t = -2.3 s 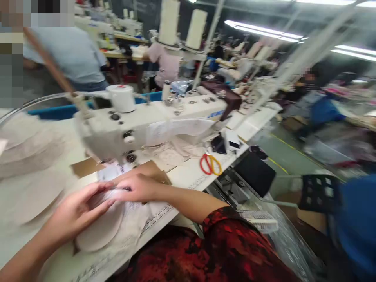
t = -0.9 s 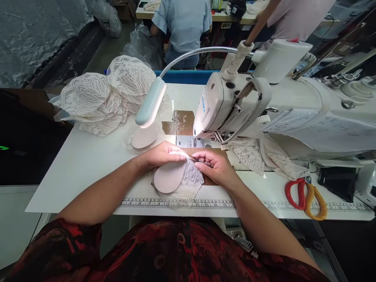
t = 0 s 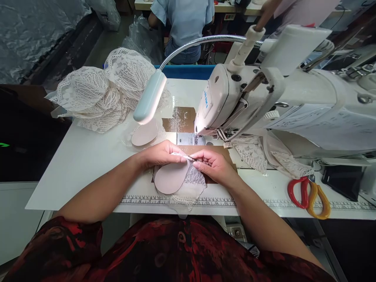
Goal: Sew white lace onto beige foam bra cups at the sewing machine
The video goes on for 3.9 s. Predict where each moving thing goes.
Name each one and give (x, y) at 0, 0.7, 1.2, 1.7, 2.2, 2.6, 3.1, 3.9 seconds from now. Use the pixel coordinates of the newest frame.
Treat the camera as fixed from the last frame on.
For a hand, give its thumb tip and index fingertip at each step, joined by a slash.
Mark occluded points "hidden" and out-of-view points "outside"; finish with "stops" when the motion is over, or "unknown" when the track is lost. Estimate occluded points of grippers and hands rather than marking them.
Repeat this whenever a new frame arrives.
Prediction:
beige foam bra cup with white lace: (177, 179) (175, 184) (176, 185) (183, 186) (186, 188) (188, 189) (183, 187) (184, 188)
left hand: (187, 161)/(189, 162) (188, 166)/(178, 170) (189, 167)/(186, 170) (176, 167)/(189, 158) (185, 169)/(179, 169) (194, 168)/(186, 169) (189, 165)/(190, 167) (187, 167)/(181, 174)
right hand: (193, 163)/(188, 158) (190, 166)/(187, 161) (186, 165)/(183, 156) (186, 166)/(189, 163) (191, 168)/(190, 167) (192, 159)/(194, 163) (195, 167)/(191, 162) (192, 166)/(190, 161)

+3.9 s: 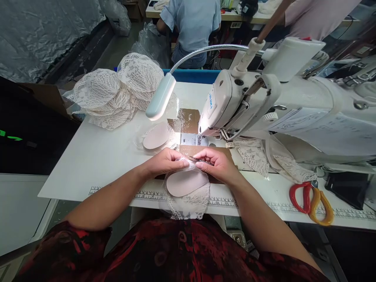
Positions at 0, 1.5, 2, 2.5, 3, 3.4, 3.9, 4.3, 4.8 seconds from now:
beige foam bra cup with white lace: (187, 185) (185, 197) (214, 194) stops
beige foam bra cup with white lace: (156, 137) (161, 146) (170, 167) (173, 174) (172, 177) (173, 175) (173, 175) (174, 175) (177, 175)
small black thread snips: (198, 160) (180, 191) (201, 154) (194, 153) (204, 152) (200, 154) (197, 156) (201, 153) (201, 154)
left hand: (191, 164)/(184, 171) (170, 138)/(171, 126) (180, 144)/(172, 150) (189, 164)/(189, 156) (189, 161)/(186, 162) (189, 158)/(186, 158) (190, 158)/(188, 158) (187, 159)/(186, 159) (182, 158)/(182, 159)
right hand: (195, 164)/(193, 159) (191, 188)/(185, 193) (189, 163)/(188, 153) (186, 156)/(189, 163) (204, 146)/(194, 148) (199, 156)/(195, 153) (194, 159)/(191, 157) (195, 155)/(193, 153) (195, 156)/(198, 162)

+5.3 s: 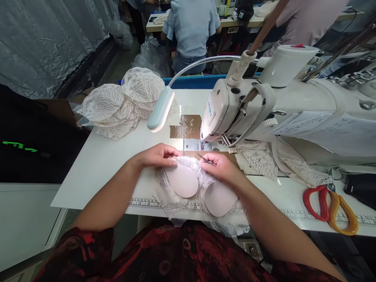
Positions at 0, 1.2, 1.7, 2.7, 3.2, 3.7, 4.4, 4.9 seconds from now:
small black thread snips: (206, 159) (205, 159) (196, 161) (196, 160) (194, 161) (203, 164) (205, 161) (205, 155)
left hand: (178, 166)/(183, 162) (178, 157)/(182, 149) (187, 161)/(190, 152) (189, 159)/(192, 155) (191, 161)/(190, 161) (177, 160)/(186, 153) (194, 169)/(190, 170) (191, 161)/(189, 166)
right hand: (200, 163)/(203, 168) (202, 160)/(201, 162) (196, 166)/(191, 153) (197, 164)/(194, 153) (197, 165)/(188, 156) (197, 168)/(191, 156) (195, 165)/(191, 154) (205, 158)/(198, 147)

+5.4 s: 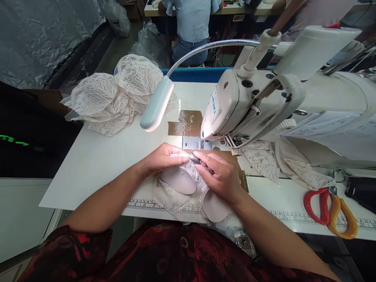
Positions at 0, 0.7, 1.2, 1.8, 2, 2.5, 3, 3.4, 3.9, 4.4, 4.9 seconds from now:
beige foam bra cup with white lace: (178, 183) (178, 183) (179, 184) (180, 186) (180, 186) (179, 186) (179, 188) (178, 186) (177, 186) (178, 191) (177, 186)
small black thread snips: (200, 163) (200, 162) (193, 160) (199, 165) (196, 166) (204, 162) (194, 165) (206, 166) (203, 170) (191, 168) (204, 157)
left hand: (190, 160)/(193, 162) (190, 160)/(191, 165) (191, 162)/(182, 167) (188, 166)/(189, 170) (188, 167)/(187, 172) (188, 165)/(179, 171) (188, 169)/(184, 173) (187, 168)/(178, 173) (187, 168)/(179, 173) (186, 171)/(181, 173) (190, 167)/(180, 169)
right hand: (199, 165)/(193, 153) (199, 164)/(194, 152) (199, 165)/(192, 155) (193, 165)/(191, 167) (194, 165)/(193, 170) (198, 161)/(197, 165) (195, 168)/(194, 170) (198, 174)/(203, 180) (190, 173)/(191, 170) (185, 169)/(185, 173) (198, 158)/(195, 163)

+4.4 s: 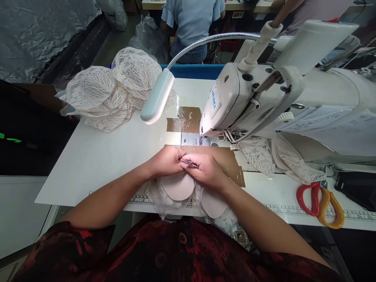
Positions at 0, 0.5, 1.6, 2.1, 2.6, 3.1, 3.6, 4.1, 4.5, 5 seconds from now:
beige foam bra cup with white lace: (177, 186) (176, 180) (170, 176) (178, 172) (179, 172) (181, 176) (182, 177) (183, 177) (178, 178) (174, 180)
small black thread snips: (190, 163) (203, 152) (206, 156) (206, 156) (208, 155) (195, 159) (193, 157) (203, 155) (203, 159) (208, 153)
left hand: (185, 167)/(180, 168) (189, 162)/(179, 165) (184, 159)/(180, 162) (181, 157)/(177, 156) (181, 154)/(175, 158) (184, 156)/(188, 157) (186, 157)/(188, 160) (186, 157)/(183, 161) (178, 161)/(185, 151) (187, 161)/(183, 164)
right hand: (184, 165)/(184, 169) (197, 153)/(194, 158) (198, 156)/(201, 161) (198, 156)/(203, 163) (203, 152)/(204, 159) (193, 162)/(189, 149) (194, 161)/(190, 147) (199, 156)/(193, 144) (193, 161)/(196, 167) (198, 154)/(203, 163)

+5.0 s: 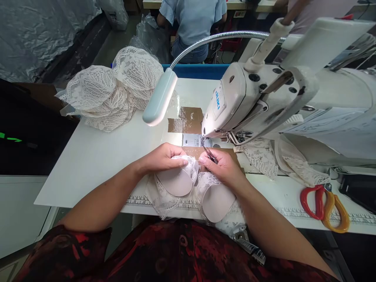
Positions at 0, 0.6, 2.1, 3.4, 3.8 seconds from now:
small black thread snips: (210, 155) (213, 156) (209, 158) (186, 187) (183, 185)
left hand: (188, 162)/(185, 165) (189, 162)/(184, 166) (189, 167)/(181, 169) (187, 164)/(178, 167) (174, 148)/(164, 153)
right hand: (200, 156)/(205, 164) (201, 157)/(206, 164) (200, 157)/(202, 160) (191, 183)/(184, 185) (188, 184)/(182, 184)

